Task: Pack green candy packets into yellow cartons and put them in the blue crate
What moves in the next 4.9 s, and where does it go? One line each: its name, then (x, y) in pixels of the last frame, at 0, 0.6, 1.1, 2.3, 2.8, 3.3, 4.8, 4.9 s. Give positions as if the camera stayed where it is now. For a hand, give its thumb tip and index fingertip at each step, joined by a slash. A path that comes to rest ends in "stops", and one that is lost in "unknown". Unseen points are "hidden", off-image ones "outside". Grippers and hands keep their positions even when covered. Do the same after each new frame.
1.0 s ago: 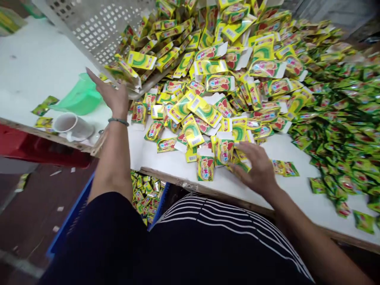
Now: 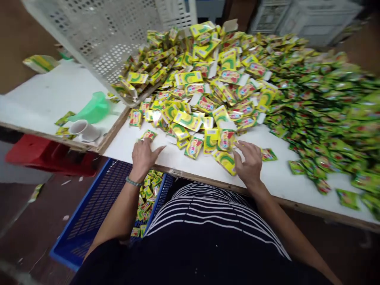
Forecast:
yellow carton: hidden (201, 136) (227, 148) (225, 154) (227, 153) (226, 152) (213, 152) (214, 151)
small yellow packet: (254, 152) (254, 148) (254, 142) (233, 148) hidden hidden hidden hidden
green candy packet: (268, 154) (268, 154) (268, 154) (268, 154) (265, 150) (241, 141) hidden hidden
left hand: (165, 147)/(154, 142) (201, 146)/(193, 136) (223, 150)/(216, 146) (229, 155)/(225, 151) (231, 150)/(225, 148) (226, 149)/(222, 146) (217, 147)/(212, 141) (217, 146)/(210, 140)
right hand: (234, 152)/(231, 145) (253, 149)/(257, 143) (249, 143)/(247, 142) (229, 149)/(230, 147) (260, 142)/(264, 139) (245, 141)/(244, 141) (218, 145)/(216, 147) (217, 145)/(215, 141)

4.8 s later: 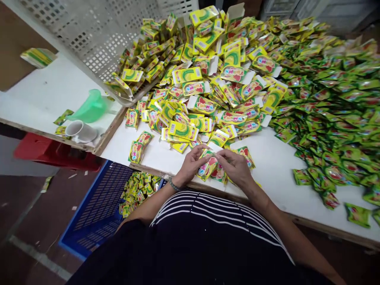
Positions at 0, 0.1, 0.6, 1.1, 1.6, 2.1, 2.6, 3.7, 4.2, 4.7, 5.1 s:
yellow carton: (208, 165) (209, 164) (211, 166) (210, 167) (209, 165) (196, 165) (143, 149) stops
yellow carton: hidden hidden hidden hidden hidden hidden hidden (209, 126) (230, 138) (225, 142) (222, 146)
small yellow packet: hidden hidden hidden hidden hidden hidden hidden hidden (254, 141) (267, 139) (241, 153)
left hand: (213, 158)/(209, 150) (213, 157)/(207, 148) (217, 162)/(210, 150) (217, 159)/(215, 150) (212, 157)/(212, 148) (197, 153)/(196, 149) (215, 163)/(216, 150) (212, 127)/(209, 121) (231, 142)/(229, 142) unknown
right hand: (215, 155)/(213, 155) (214, 155)/(212, 149) (219, 156)/(219, 154) (219, 160)/(217, 159) (218, 157)/(217, 159) (215, 161)/(211, 160) (240, 180)/(242, 166) (229, 122)/(225, 120) (249, 145)/(253, 136) (257, 142)/(262, 143) (239, 154)/(239, 152)

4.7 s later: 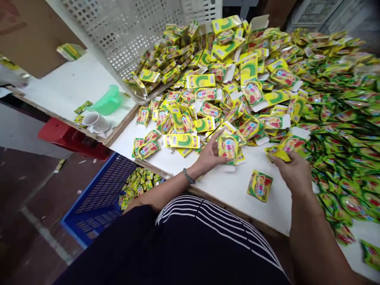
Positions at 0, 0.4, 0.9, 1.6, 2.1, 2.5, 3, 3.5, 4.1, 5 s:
yellow carton: (235, 151) (230, 154) (237, 166) (243, 173) (233, 174) (232, 175) (231, 171) (228, 166) (224, 169) (224, 172)
small yellow packet: (278, 154) (247, 164) (266, 165) (253, 167) hidden hidden hidden hidden hidden hidden
green candy packet: hidden hidden hidden (317, 191) (257, 170) (244, 168) hidden hidden hidden hidden
right hand: (267, 155)/(272, 157) (245, 165)/(245, 163) (263, 166)/(262, 164) (308, 186)/(307, 184) (256, 170)/(252, 166) (241, 173)/(240, 168) (240, 164)/(242, 144) (241, 162)/(250, 147) (232, 162)/(228, 158) (235, 167)/(230, 164)

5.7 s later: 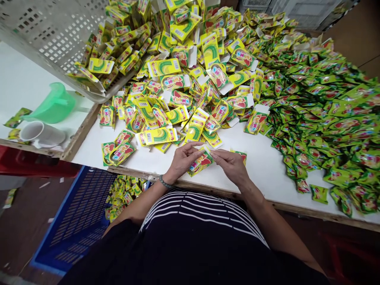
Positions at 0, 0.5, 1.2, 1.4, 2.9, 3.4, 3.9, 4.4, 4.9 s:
yellow carton: (200, 162) (198, 162) (194, 163) (194, 164) (153, 139) stops
yellow carton: (240, 158) (240, 158) (240, 158) (240, 158) (214, 157) (191, 152) (198, 158) (208, 162) (220, 163)
small yellow packet: hidden hidden hidden hidden hidden hidden (224, 145) (217, 152) (228, 155)
left hand: (205, 153)/(205, 145) (203, 152)/(204, 148) (199, 155)/(199, 153) (198, 155)/(198, 152) (216, 154)/(215, 149) (198, 152)/(192, 146) (206, 162)/(203, 150) (211, 161)/(210, 154) (224, 162)/(220, 154)
right hand: (211, 156)/(205, 155) (207, 162)/(202, 152) (199, 160)/(193, 155) (201, 158)/(194, 152) (212, 163)/(215, 145) (202, 137)/(197, 135) (230, 145)/(229, 139) (222, 154)/(222, 152) (244, 154)/(241, 150)

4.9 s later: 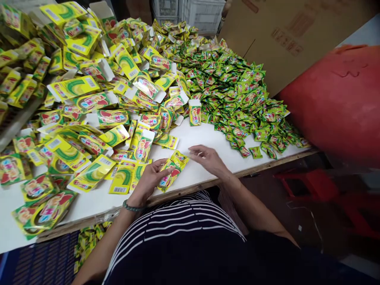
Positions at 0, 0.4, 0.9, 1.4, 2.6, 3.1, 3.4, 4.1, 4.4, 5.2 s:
yellow carton: (169, 173) (166, 177) (158, 180) (154, 183) (150, 188) (152, 182) (153, 182) (95, 196) outside outside
yellow carton: (140, 175) (140, 175) (140, 175) (140, 175) (140, 175) (140, 175) (140, 175) (140, 175) (140, 175) (155, 174)
green candy packet: hidden (225, 145) (172, 162) (166, 165) hidden hidden hidden hidden hidden hidden
small yellow packet: (167, 141) (167, 141) (167, 141) (167, 141) (167, 141) (167, 141) (167, 141) (167, 141) (167, 147) (173, 151)
left hand: (176, 169)/(174, 161) (175, 171)/(171, 157) (168, 177)/(166, 163) (166, 179)/(166, 164) (156, 178)/(155, 170) (157, 176)/(150, 165) (155, 175)/(153, 165) (86, 188)/(78, 184) (94, 180)/(67, 171) (158, 170)/(157, 169)
right hand: (192, 153)/(191, 149) (227, 145)/(227, 140) (174, 162)/(175, 161) (164, 164)/(168, 165) (160, 174)/(159, 172) (156, 169)/(157, 167) (161, 170)/(159, 170) (154, 168)/(152, 156) (175, 146)/(178, 145) (170, 152)/(173, 147)

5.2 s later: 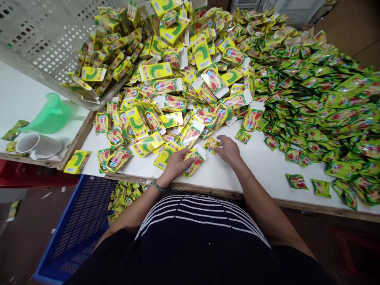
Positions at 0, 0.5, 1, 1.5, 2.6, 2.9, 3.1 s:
yellow carton: (194, 161) (191, 164) (200, 166) (200, 167) (197, 165) stops
small yellow packet: (212, 146) (203, 152) (212, 154) (212, 158) hidden hidden hidden
green candy packet: (232, 160) (232, 160) (232, 160) (233, 154) (212, 153) (207, 152) hidden
left hand: (199, 158)/(195, 156) (195, 156)/(198, 157) (205, 158)/(205, 160) (206, 159)/(205, 159) (198, 158)/(200, 153) stops
right hand: (210, 146)/(214, 142) (206, 151)/(207, 152) (212, 151)/(212, 152) (224, 155)/(227, 154) (209, 152)/(218, 160) (206, 154)/(209, 157) (207, 153)/(204, 154)

